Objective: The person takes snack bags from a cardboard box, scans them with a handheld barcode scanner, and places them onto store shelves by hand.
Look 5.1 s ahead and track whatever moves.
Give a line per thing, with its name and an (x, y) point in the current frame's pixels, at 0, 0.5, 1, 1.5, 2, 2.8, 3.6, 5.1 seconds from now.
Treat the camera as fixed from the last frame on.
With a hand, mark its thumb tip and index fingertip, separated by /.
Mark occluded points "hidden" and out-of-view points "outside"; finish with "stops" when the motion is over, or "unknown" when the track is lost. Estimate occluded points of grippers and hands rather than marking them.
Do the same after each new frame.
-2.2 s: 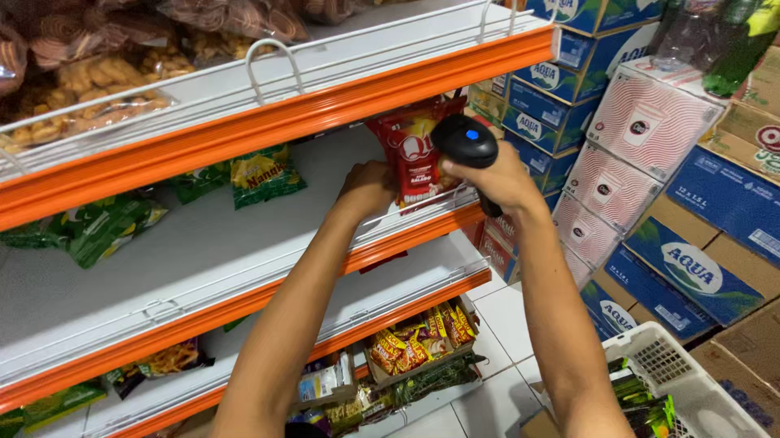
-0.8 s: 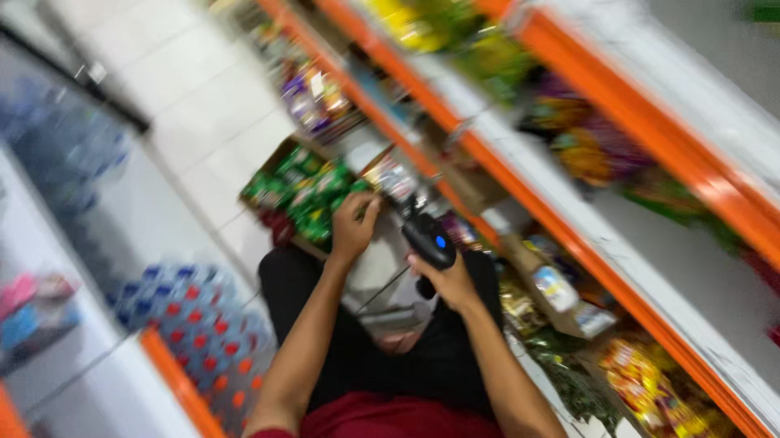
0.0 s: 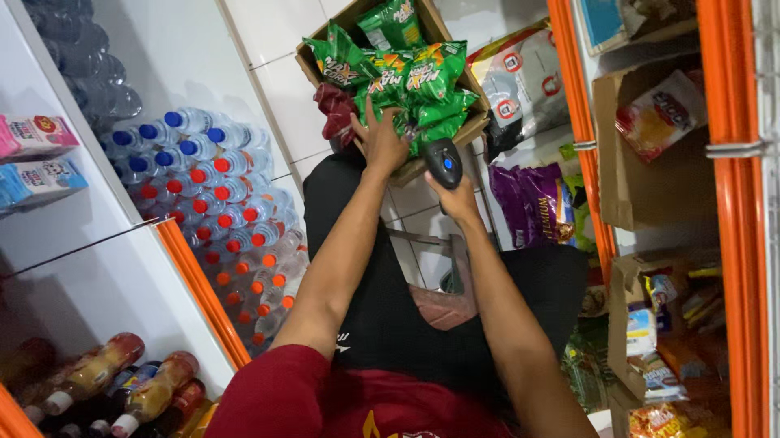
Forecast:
black handheld barcode scanner: (444, 163) (454, 162) (513, 150) (601, 232) (637, 287) (736, 371) (686, 309) outside
green Maxi Corn bag: (392, 122) (388, 121) (436, 186) (471, 234) (493, 270) (537, 257) (555, 238) (750, 338)
left hand: (403, 142)/(400, 112) (381, 131)/(373, 94) (413, 156)/(426, 133) (469, 241)/(466, 192) (486, 285)/(488, 233) (518, 291)/(516, 240) (524, 295)/(511, 211) (746, 394)/outside
right hand: (426, 177)/(434, 174) (437, 170)/(444, 163) (470, 166)/(495, 141) (541, 244)/(559, 222) (556, 290)/(594, 272) (659, 369)/(662, 338) (607, 297)/(642, 288) outside

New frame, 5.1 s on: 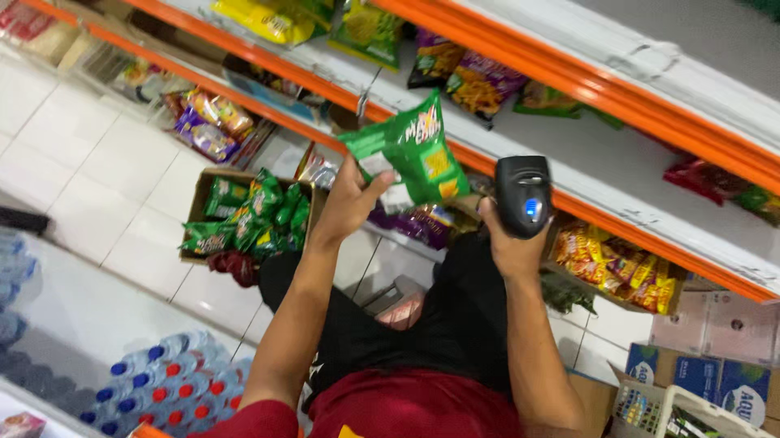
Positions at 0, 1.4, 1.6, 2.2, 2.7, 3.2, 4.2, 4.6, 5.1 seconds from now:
black handheld barcode scanner: (523, 196) (724, 169) outside (771, 33) (733, 51) (389, 198) (318, 268) (326, 271) (355, 244)
green Maxi Corn bag: (408, 156) (652, 92) outside outside outside outside hidden hidden hidden
green Maxi Corn bag: (264, 195) (264, 195) (264, 195) (264, 195) (264, 195) (264, 195) (264, 195) (277, 211) (273, 207)
left hand: (391, 174)/(381, 140) (593, 131)/(604, 61) (673, 47)/outside (646, 21)/outside (636, 14)/outside (350, 196)/(345, 189) (293, 249)/(285, 244) (310, 228)/(281, 211) (270, 213)/(256, 203)
right hand: (482, 202)/(501, 188) (652, 185)/(689, 149) (736, 110)/(762, 87) (708, 79)/(725, 71) (667, 82)/(737, 22) (373, 225)/(378, 209) (328, 269)/(314, 262) (333, 280)/(321, 265) (342, 258)/(352, 255)

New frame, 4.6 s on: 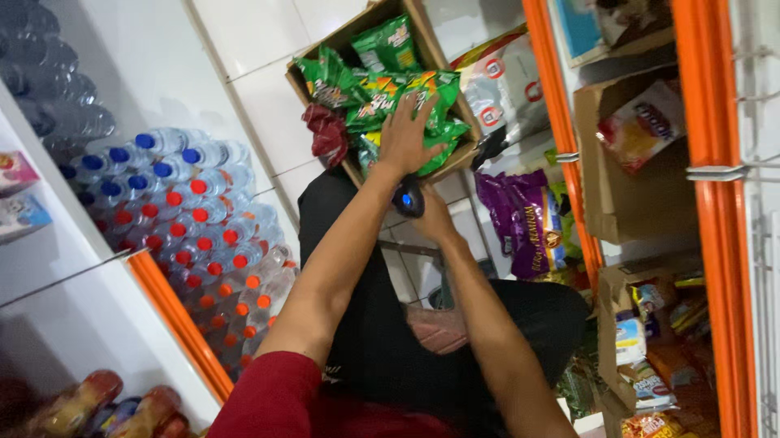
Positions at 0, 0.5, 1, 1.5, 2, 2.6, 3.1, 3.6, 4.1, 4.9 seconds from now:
black handheld barcode scanner: (408, 198) (465, 208) (538, 263) (607, 362) (674, 419) outside outside outside outside outside
green Maxi Corn bag: (430, 95) (450, 113) (459, 283) (508, 380) (587, 409) outside outside outside outside outside
left hand: (441, 147)/(432, 96) (434, 112)/(431, 80) (429, 248)/(444, 212) (495, 361)/(494, 290) (527, 387)/(534, 317) (591, 421)/(608, 371) outside/(703, 368) outside/(684, 430) (666, 412)/(722, 377) (732, 408)/outside
right hand: (407, 213)/(409, 186) (442, 211)/(449, 211) (514, 275)/(525, 242) (539, 373)/(589, 325) (583, 406)/(650, 362) outside/(763, 421) (688, 424)/(740, 403) outside outside outside

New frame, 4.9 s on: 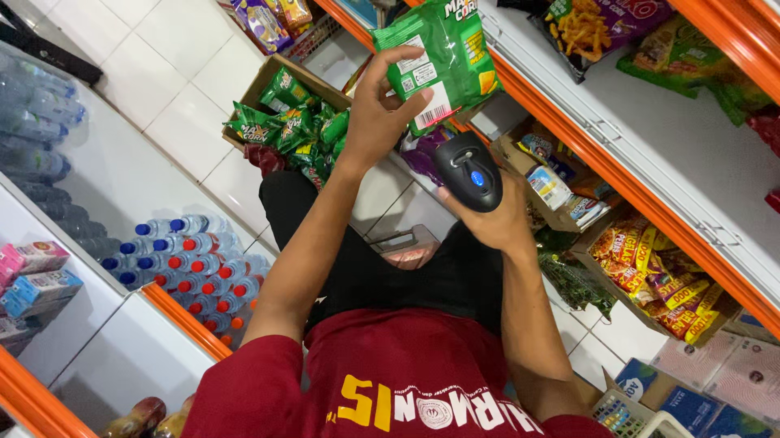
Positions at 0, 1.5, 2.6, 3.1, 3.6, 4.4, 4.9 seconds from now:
black handheld barcode scanner: (468, 173) (731, 209) outside outside outside (350, 184) (350, 188)
green Maxi Corn bag: (439, 61) (675, 127) outside outside outside hidden hidden
left hand: (430, 94)/(420, 54) (622, 162)/(633, 109) outside outside outside (323, 180)/(318, 174) (281, 152)/(263, 145)
right hand: (440, 192)/(458, 162) (666, 208)/(719, 169) outside outside outside (356, 196)/(350, 176) (350, 200)/(349, 185)

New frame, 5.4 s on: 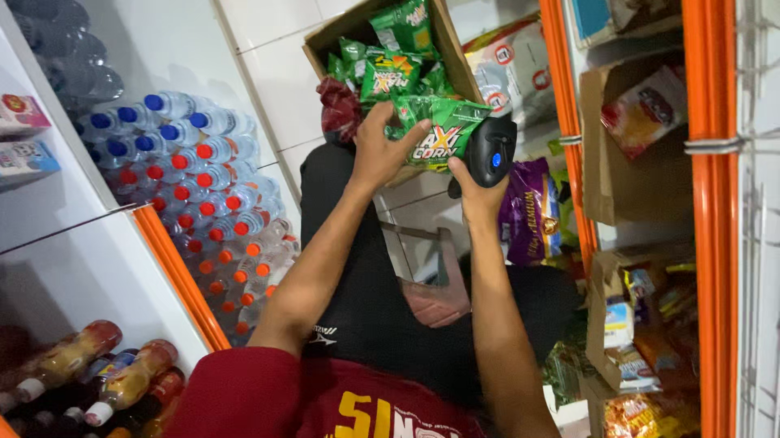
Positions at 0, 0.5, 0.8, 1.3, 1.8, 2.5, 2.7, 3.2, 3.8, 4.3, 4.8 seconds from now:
black handheld barcode scanner: (491, 151) (515, 191) (536, 218) (564, 255) (569, 283) (605, 351) (606, 350) (601, 344) (719, 408) outside outside
green Maxi Corn bag: (439, 131) (459, 191) (470, 226) (492, 278) (535, 307) (555, 379) (565, 401) (569, 413) outside outside outside
left hand: (427, 130)/(405, 126) (447, 191)/(443, 158) (451, 223)/(450, 191) (464, 215)/(463, 215) (496, 288)/(480, 220) (490, 299)/(488, 226) (493, 309)/(504, 251) (498, 344)/(532, 306) (613, 372)/(653, 324) (681, 361)/(723, 330) (710, 376)/(764, 350)
right hand: (457, 162)/(483, 144) (475, 203)/(508, 177) (479, 229)/(516, 195) (499, 258)/(547, 223) (518, 272)/(562, 257) (545, 362)/(601, 312) (547, 354)/(598, 317) (544, 339)/(582, 319) (656, 384)/(691, 367) outside/(597, 422) outside/(607, 429)

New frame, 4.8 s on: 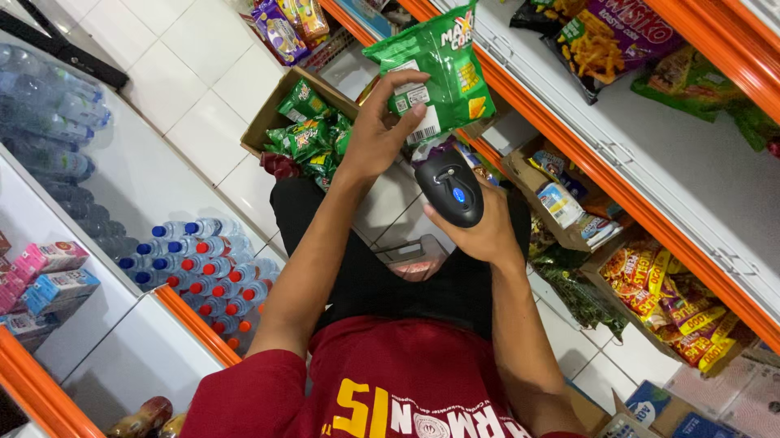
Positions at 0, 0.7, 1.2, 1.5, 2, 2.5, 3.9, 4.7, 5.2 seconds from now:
black handheld barcode scanner: (450, 187) (572, 176) (625, 228) (706, 238) outside outside outside (405, 185) (356, 199)
green Maxi Corn bag: (433, 77) (492, 161) (595, 169) (646, 172) outside outside outside hidden hidden
left hand: (426, 107)/(425, 78) (464, 187)/(479, 165) (582, 232)/(583, 160) (612, 193)/(624, 157) outside outside outside (343, 170)/(337, 165) (335, 180)/(320, 170)
right hand: (428, 208)/(442, 184) (522, 195)/(559, 156) (572, 222)/(596, 207) (648, 249)/(686, 210) outside outside outside (392, 203)/(401, 201) (353, 211)/(357, 196)

